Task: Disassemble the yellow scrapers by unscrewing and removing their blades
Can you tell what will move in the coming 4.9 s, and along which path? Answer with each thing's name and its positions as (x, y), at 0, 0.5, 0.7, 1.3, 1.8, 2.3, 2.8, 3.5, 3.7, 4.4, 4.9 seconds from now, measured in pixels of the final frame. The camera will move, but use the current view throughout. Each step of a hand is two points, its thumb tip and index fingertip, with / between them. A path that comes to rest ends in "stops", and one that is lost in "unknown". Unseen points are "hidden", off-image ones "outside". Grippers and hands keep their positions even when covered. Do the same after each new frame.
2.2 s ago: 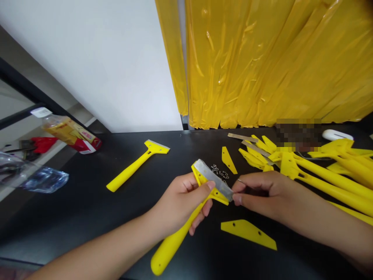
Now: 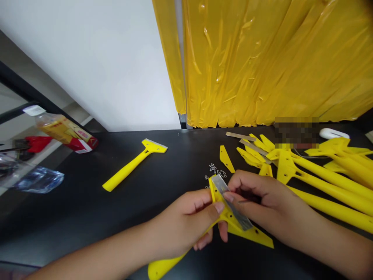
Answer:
yellow scraper handle: (194, 236) (190, 242) (191, 242) (183, 211) (185, 216) (188, 227) (180, 209) (188, 221) (189, 240) (184, 245) (188, 244)
metal scraper blade: (232, 202) (230, 208) (230, 210) (201, 167) (206, 172) (211, 182) (193, 162) (212, 182) (224, 205) (221, 209) (234, 208)
yellow cover plate: (252, 234) (252, 234) (252, 234) (240, 223) (233, 200) (226, 185) (236, 173) (252, 171) (238, 198) (233, 215) (226, 213)
small screwdriver: (249, 195) (248, 199) (248, 201) (252, 228) (267, 205) (253, 196) (249, 176) (278, 169) (263, 182) (248, 202) (242, 203)
left hand: (229, 201)/(233, 214) (232, 211)/(227, 226) (233, 211)/(225, 230) (205, 169)/(200, 192) (210, 174)/(205, 192) (218, 185)/(211, 203) (199, 164)/(194, 181) (215, 186)/(212, 200) (227, 207)/(220, 222) (230, 222)/(221, 230) (232, 225)/(223, 227)
right hand: (224, 196)/(237, 208) (218, 199)/(231, 210) (220, 198)/(233, 212) (252, 226)/(246, 226) (236, 207)/(235, 214) (222, 196)/(238, 214) (236, 175)/(234, 166) (245, 170)/(236, 170) (229, 194)/(233, 201) (223, 216)/(232, 220) (218, 213)/(232, 217)

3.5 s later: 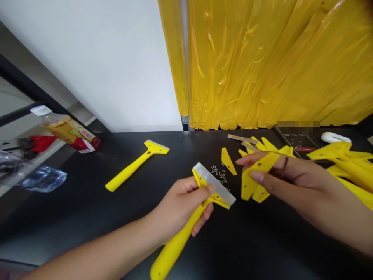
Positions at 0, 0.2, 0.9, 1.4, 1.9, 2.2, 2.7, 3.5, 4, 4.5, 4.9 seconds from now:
yellow scraper handle: (191, 222) (191, 241) (187, 246) (190, 245) (190, 241) (191, 237) (191, 235) (187, 224) (187, 205) (193, 212) (201, 234)
metal scraper blade: (214, 184) (227, 207) (224, 211) (236, 210) (235, 206) (230, 197) (226, 192) (222, 180) (240, 205) (236, 183) (232, 187)
yellow cover plate: (255, 173) (241, 200) (236, 217) (229, 215) (227, 210) (223, 202) (221, 201) (216, 187) (234, 208) (234, 192) (230, 197)
small screwdriver: (281, 172) (266, 185) (250, 204) (245, 205) (246, 197) (246, 193) (244, 195) (267, 193) (241, 188) (239, 180) (249, 190)
left hand: (218, 187)/(214, 202) (230, 209)/(222, 223) (232, 224)/(223, 232) (235, 226)/(225, 229) (233, 214)/(223, 223) (229, 209)/(220, 215) (228, 209)/(220, 215) (221, 197)/(219, 208) (212, 205)/(221, 184) (216, 208)/(219, 173) (232, 206)/(230, 209)
right hand: (248, 172)/(239, 172) (232, 195)/(235, 203) (226, 217)/(235, 222) (221, 215)/(234, 219) (223, 203)/(235, 213) (227, 197)/(234, 208) (224, 198)/(233, 209) (233, 191)/(241, 205) (225, 198)/(236, 203) (229, 197)/(237, 200) (232, 198)/(238, 205)

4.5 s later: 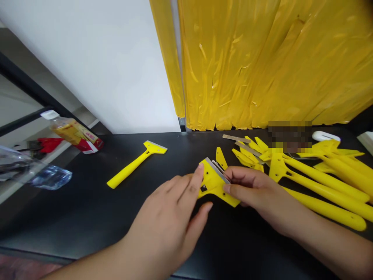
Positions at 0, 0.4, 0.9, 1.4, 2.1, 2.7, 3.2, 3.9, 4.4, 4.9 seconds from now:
yellow scraper handle: (184, 204) (191, 223) (178, 201) (177, 200) (177, 202) (184, 213) (183, 213) (181, 216) (177, 212) (177, 213)
metal scraper blade: (223, 178) (220, 182) (192, 158) (193, 160) (194, 162) (204, 173) (204, 174) (201, 175) (194, 169) (194, 169)
yellow cover plate: (218, 185) (215, 190) (191, 165) (191, 168) (192, 169) (202, 182) (202, 182) (199, 183) (192, 177) (193, 176)
small screwdriver: (226, 176) (235, 185) (261, 159) (243, 171) (233, 181) (244, 172) (245, 176) (244, 179) (244, 150) (248, 156)
left hand: (205, 201)/(207, 169) (218, 198)/(218, 201) (190, 168)/(196, 186) (190, 169)/(195, 188) (191, 169)/(194, 190) (198, 182)/(202, 206) (200, 182)/(204, 201) (205, 185)/(198, 199) (201, 180)/(194, 195) (200, 180)/(194, 193)
right hand: (216, 190)/(225, 194) (220, 192)/(226, 198) (237, 159)/(229, 166) (243, 168)/(227, 159) (229, 175)/(223, 176) (216, 183)/(220, 192) (214, 188)/(220, 197) (222, 180)/(221, 187) (238, 151)/(236, 152) (233, 157)/(232, 157)

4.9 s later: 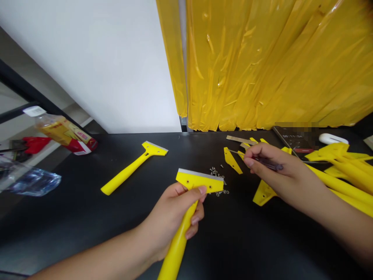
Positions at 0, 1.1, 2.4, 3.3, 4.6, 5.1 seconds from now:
small screwdriver: (262, 160) (248, 160) hidden (260, 190) (262, 195) (254, 204)
small metal screw: (222, 166) (222, 165) hidden (211, 187) (214, 191) (211, 188)
left hand: (209, 187)/(202, 202) (209, 187)/(202, 202) (205, 186)/(203, 199) (208, 187)/(204, 200) (210, 190)/(206, 205) (212, 189)/(197, 211)

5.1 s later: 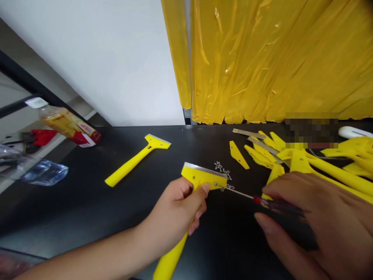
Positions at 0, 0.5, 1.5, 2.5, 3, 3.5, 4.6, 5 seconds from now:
yellow scraper handle: (182, 225) (182, 226) (183, 224) (182, 221) (182, 220) (182, 192) (209, 238) (205, 233)
metal scraper blade: (206, 170) (206, 169) (204, 168) (200, 165) (198, 162) (186, 143) (252, 199) (246, 194)
yellow cover plate: (204, 178) (204, 178) (202, 176) (198, 173) (197, 170) (186, 151) (246, 209) (241, 203)
small screwdriver: (263, 202) (262, 200) (259, 195) (252, 189) (255, 189) (255, 162) (243, 181) (250, 176)
small metal screw: (216, 184) (215, 183) (214, 183) (209, 178) (208, 173) (199, 152) (258, 224) (252, 217)
left hand: (216, 184)/(201, 207) (216, 184)/(200, 204) (212, 182)/(199, 203) (207, 178)/(198, 194) (210, 183)/(199, 198) (189, 155)/(193, 161) (231, 202)/(233, 215) (228, 197)/(227, 210)

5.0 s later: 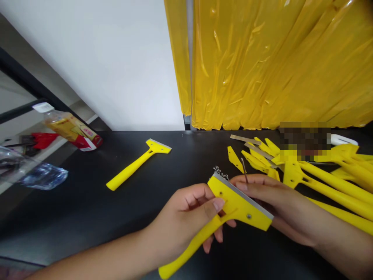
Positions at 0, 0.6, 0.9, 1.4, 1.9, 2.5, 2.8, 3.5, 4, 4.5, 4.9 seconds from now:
yellow scraper handle: (206, 233) (206, 234) (203, 230) (189, 208) (189, 207) (190, 208) (190, 208) (189, 209) (190, 209) (190, 210) (193, 221)
metal scraper blade: (244, 195) (246, 199) (239, 192) (210, 162) (209, 161) (211, 162) (211, 162) (210, 163) (212, 163) (214, 165) (224, 177)
yellow cover plate: (239, 204) (241, 208) (234, 200) (208, 169) (207, 168) (209, 170) (209, 170) (209, 170) (210, 171) (212, 173) (221, 184)
small screwdriver: (247, 179) (249, 180) (247, 177) (251, 161) (268, 162) (253, 169) (253, 170) (254, 169) (255, 170) (276, 170) (280, 200)
small metal screw: (249, 216) (250, 220) (244, 211) (219, 174) (217, 172) (219, 174) (219, 175) (218, 175) (220, 176) (221, 178) (230, 192)
small metal screw: hidden hidden hidden hidden hidden hidden hidden hidden hidden (237, 181) (215, 184)
left hand: (227, 198)/(226, 211) (230, 201)/(227, 202) (225, 194)/(223, 196) (203, 169)/(199, 177) (202, 168)/(197, 177) (203, 170)/(199, 179) (202, 170)/(198, 179) (199, 166)/(201, 173) (199, 166)/(202, 173) (202, 169)/(205, 174) (210, 178)/(217, 184)
right hand: (233, 184)/(225, 200) (237, 186)/(223, 190) (238, 177)/(229, 180) (249, 162)/(242, 158) (259, 164)/(254, 166) (246, 173)/(242, 177) (245, 174)/(242, 176) (246, 174)/(241, 175) (245, 174)/(241, 176) (267, 168)/(266, 171) (267, 209)/(255, 194)

